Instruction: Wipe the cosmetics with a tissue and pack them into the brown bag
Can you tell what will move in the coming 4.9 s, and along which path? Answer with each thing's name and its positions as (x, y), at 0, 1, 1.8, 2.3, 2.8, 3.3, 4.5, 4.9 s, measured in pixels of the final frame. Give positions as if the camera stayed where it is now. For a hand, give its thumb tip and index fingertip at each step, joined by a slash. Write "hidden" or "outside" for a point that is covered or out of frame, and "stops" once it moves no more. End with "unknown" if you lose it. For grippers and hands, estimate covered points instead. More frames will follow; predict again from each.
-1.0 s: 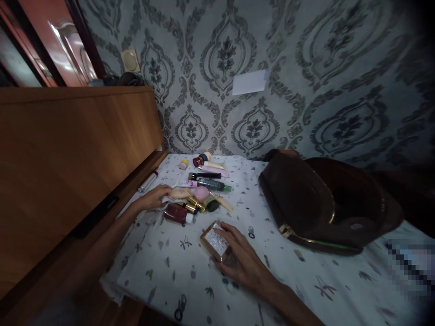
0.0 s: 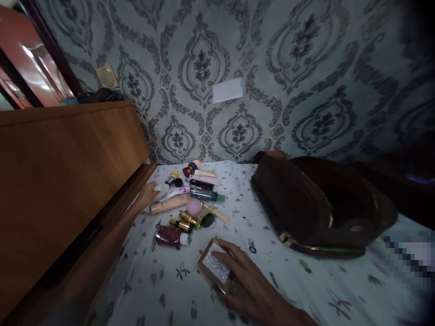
square gold compact with glittery lid: (217, 265) (217, 264) (236, 253) (220, 257) (233, 261) (220, 255) (217, 251) (221, 255)
white tissue: hidden hidden (232, 277) (206, 251) (227, 254) (210, 238) (204, 257) (200, 255)
right hand: (225, 290)/(213, 254) (223, 297)/(214, 253) (227, 270)/(233, 225) (221, 278)/(229, 225) (223, 275)/(230, 224) (220, 277)/(227, 226) (223, 274)/(220, 237) (219, 278)/(220, 237)

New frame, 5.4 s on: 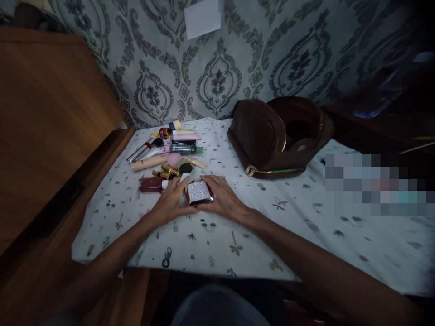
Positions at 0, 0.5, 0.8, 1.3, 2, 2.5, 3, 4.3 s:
white tissue: (183, 182) (182, 188) (181, 193) (181, 193) (181, 194) (182, 194) (184, 194) (190, 188)
left hand: (195, 208)/(190, 177) (192, 203)/(189, 180) (190, 198)/(186, 191) (189, 198)/(184, 194) (191, 202)/(189, 182) (191, 200)/(189, 189) (192, 204)/(190, 184) (196, 204)/(194, 171)
right hand: (196, 206)/(195, 178) (198, 204)/(196, 180) (199, 202)/(197, 180) (199, 203)/(197, 180) (204, 208)/(197, 180) (199, 208)/(198, 177) (205, 203)/(198, 176) (211, 204)/(199, 174)

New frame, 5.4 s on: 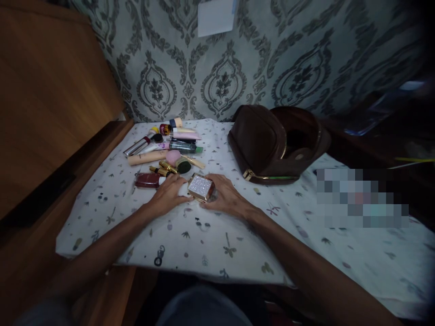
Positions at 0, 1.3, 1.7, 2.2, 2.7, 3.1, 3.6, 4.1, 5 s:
square gold compact with glittery lid: (201, 188) (199, 181) (208, 182) (206, 185) (204, 186) (204, 185) (211, 188) (206, 184) (209, 188)
white tissue: (184, 188) (181, 183) (199, 184) (186, 190) (185, 190) (186, 190) (198, 199) (187, 188) (195, 196)
left hand: (192, 197)/(189, 186) (177, 188)/(189, 167) (185, 190)/(205, 168) (188, 193)/(198, 176) (186, 193)/(196, 176) (186, 192)/(196, 172) (196, 202)/(211, 181) (190, 193)/(196, 170) (194, 200)/(206, 178)
right hand: (202, 203)/(202, 179) (205, 187)/(207, 181) (204, 187)/(201, 180) (203, 189)/(205, 164) (202, 193)/(206, 190) (205, 190)/(209, 190) (210, 188)/(206, 186) (205, 187)/(207, 186) (202, 194)/(206, 191)

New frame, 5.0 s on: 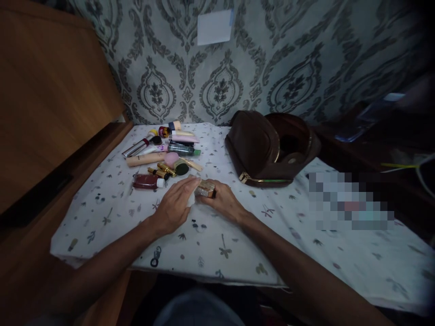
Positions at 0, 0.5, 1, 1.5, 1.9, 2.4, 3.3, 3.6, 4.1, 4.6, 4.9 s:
square gold compact with glittery lid: (206, 189) (205, 184) (204, 184) (200, 189) (201, 187) (203, 181) (202, 189) (203, 187) (200, 180) (202, 187) (200, 187)
white tissue: (192, 197) (188, 193) (186, 190) (183, 189) (184, 190) (182, 187) (185, 193) (185, 191) (180, 187) stops
left hand: (191, 201)/(203, 180) (187, 198)/(197, 177) (185, 195)/(191, 175) (184, 192)/(188, 175) (184, 194)/(189, 173) (180, 193)/(186, 172) (182, 198)/(192, 178) (180, 198)/(189, 176) (179, 192)/(184, 173) stops
right hand: (199, 196)/(203, 193) (204, 191)/(204, 186) (203, 189)/(199, 179) (202, 194)/(199, 186) (207, 193)/(200, 184) (204, 186)/(207, 181) (202, 196)/(200, 183) (201, 195)/(204, 192) (205, 186)/(214, 188) (204, 190)/(211, 193) (199, 194)/(201, 189)

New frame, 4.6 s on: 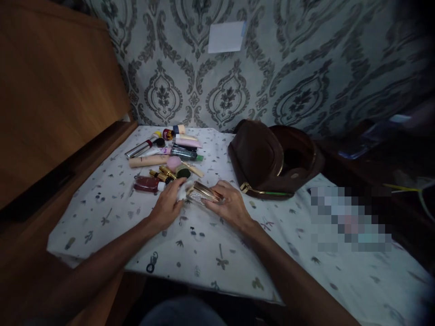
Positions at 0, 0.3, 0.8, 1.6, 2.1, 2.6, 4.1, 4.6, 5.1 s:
white tissue: (183, 191) (183, 193) (184, 194) (185, 189) (187, 191) (187, 193) (190, 186) (210, 207) (188, 198)
left hand: (179, 200)/(187, 179) (182, 198)/(190, 180) (185, 198)/(192, 181) (182, 195)/(189, 180) (192, 206)/(189, 194) (193, 201)/(184, 198) (192, 194)/(192, 182) (209, 213)/(216, 202) (191, 209)/(187, 204)
right hand: (205, 198)/(212, 201) (200, 200)/(202, 196) (202, 201)/(201, 198) (197, 213)/(196, 191) (197, 208)/(201, 182) (198, 211)/(205, 186) (202, 210)/(204, 177) (202, 211)/(213, 171) (199, 210)/(206, 189)

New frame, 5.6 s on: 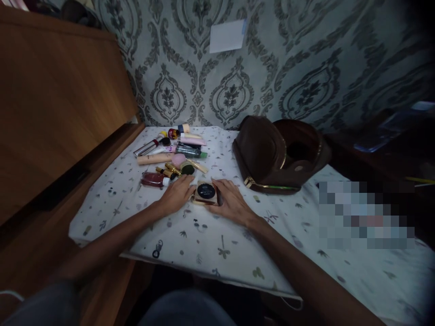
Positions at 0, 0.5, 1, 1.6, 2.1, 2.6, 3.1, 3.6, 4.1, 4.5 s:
square gold compact with glittery lid: (206, 193) (209, 191) (219, 194) (208, 190) (208, 188) (209, 190) (210, 187) (221, 193) (209, 189) (209, 189)
white tissue: (193, 185) (198, 193) (218, 180) (196, 195) (192, 188) (194, 191) (203, 171) (221, 191) (202, 182) (205, 212)
left hand: (194, 186)/(195, 184) (191, 200)/(201, 191) (216, 192)/(219, 190) (189, 196)/(199, 199) (189, 185)/(196, 182) (191, 195)/(201, 191) (198, 176)/(202, 179) (219, 190)/(225, 196) (195, 181)/(202, 176) (193, 209)/(205, 207)
right hand: (206, 206)/(208, 182) (204, 204)/(212, 180) (212, 207)/(219, 168) (207, 211)/(209, 178) (210, 200)/(210, 182) (210, 200)/(211, 182) (214, 199)/(221, 167) (214, 198)/(227, 164) (212, 199)/(213, 173) (209, 203)/(213, 177)

